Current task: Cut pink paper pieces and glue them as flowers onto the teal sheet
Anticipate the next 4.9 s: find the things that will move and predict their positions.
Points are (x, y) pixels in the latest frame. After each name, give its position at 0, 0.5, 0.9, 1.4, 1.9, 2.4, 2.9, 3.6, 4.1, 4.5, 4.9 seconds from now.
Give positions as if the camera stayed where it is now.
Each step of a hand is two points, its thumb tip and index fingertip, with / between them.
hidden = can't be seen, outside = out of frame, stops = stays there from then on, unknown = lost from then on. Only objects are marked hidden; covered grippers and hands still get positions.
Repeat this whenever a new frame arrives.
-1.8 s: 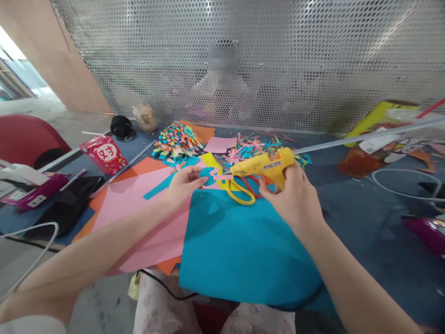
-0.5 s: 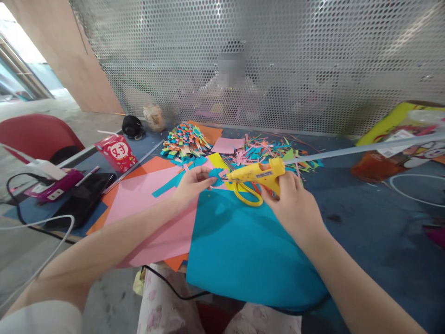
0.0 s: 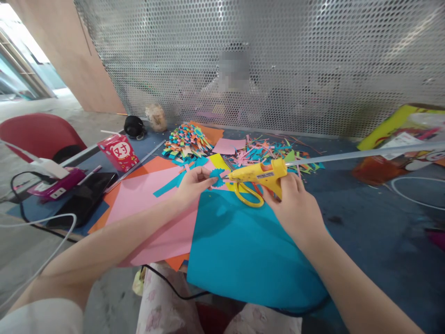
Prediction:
yellow hot glue gun: (263, 173) (258, 176) (264, 173) (262, 173) (261, 173) (264, 173) (292, 169) (301, 190) stops
small teal paper cutout with pink decorations: (218, 177) (217, 176) (216, 176) (216, 176) (216, 175) (215, 173) (214, 170) (227, 187) (231, 194) (234, 198) (237, 201)
left hand: (220, 179)/(210, 177) (220, 177)/(208, 176) (219, 177)/(208, 175) (219, 177)/(208, 175) (220, 177)/(209, 175) (217, 175)/(206, 173) (217, 173)/(205, 170) (229, 188)/(220, 180) (231, 196)/(223, 188) (236, 201)/(227, 194) (236, 203)/(229, 197)
right hand: (267, 185)/(272, 180) (266, 187)/(268, 179) (269, 185)/(273, 180) (269, 186)/(271, 180) (269, 186)/(269, 176) (265, 187)/(271, 181) (285, 181)/(293, 181) (252, 199)/(249, 202) (247, 207)/(243, 216) (239, 211)/(248, 218) (238, 210)/(256, 220)

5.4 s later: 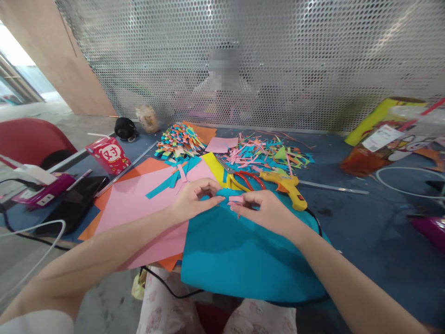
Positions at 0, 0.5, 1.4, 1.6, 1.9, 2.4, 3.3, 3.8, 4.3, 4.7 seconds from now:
left hand: (225, 199)/(221, 194) (218, 213)/(223, 216) (219, 201)/(218, 197) (218, 198)/(218, 199) (217, 199)/(217, 200) (217, 199)/(218, 200) (225, 203)/(220, 205) (226, 205)/(220, 208) (222, 198)/(216, 202) (222, 199)/(217, 201)
right hand: (230, 205)/(250, 215) (239, 190)/(236, 202) (242, 201)/(241, 203) (240, 198)/(244, 187) (244, 198)/(236, 194) (241, 200)/(236, 200) (247, 184)/(241, 196) (243, 189)/(241, 197) (238, 195)/(237, 185) (238, 195)/(238, 192)

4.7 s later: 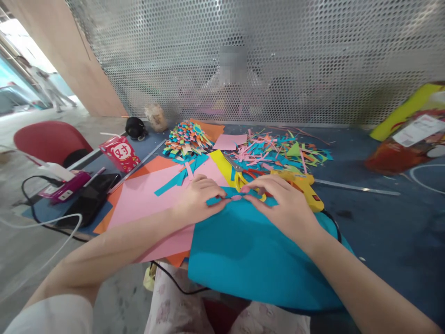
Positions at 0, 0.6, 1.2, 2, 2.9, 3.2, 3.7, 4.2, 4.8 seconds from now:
right hand: (246, 194)/(246, 191) (247, 193)/(248, 194) (246, 200)/(245, 198) (248, 202)/(244, 199) (260, 185)/(268, 186) (248, 191)/(252, 186) (251, 192)/(250, 187) (245, 200)/(241, 198) (246, 202)/(240, 199)

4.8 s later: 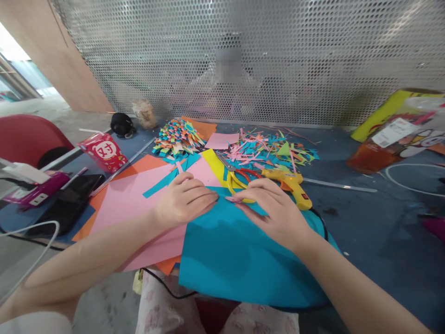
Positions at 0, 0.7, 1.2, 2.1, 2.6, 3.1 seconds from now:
right hand: (238, 202)/(233, 200) (236, 207)/(230, 199) (233, 212)/(229, 202) (234, 215)/(227, 202) (247, 194)/(244, 185) (250, 185)/(247, 181)

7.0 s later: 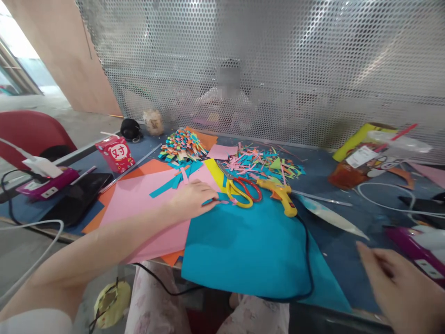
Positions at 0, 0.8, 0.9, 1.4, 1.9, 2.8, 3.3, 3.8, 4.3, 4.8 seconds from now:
small teal paper cutout with pink decorations: (221, 201) (228, 204) (229, 206) stops
left hand: (218, 201)/(215, 200) (221, 203)/(216, 205) (222, 206)/(217, 208) (221, 207)/(216, 209) (220, 205)/(218, 205) (218, 211)/(229, 217) (220, 216)/(225, 221) (224, 218)/(225, 222) stops

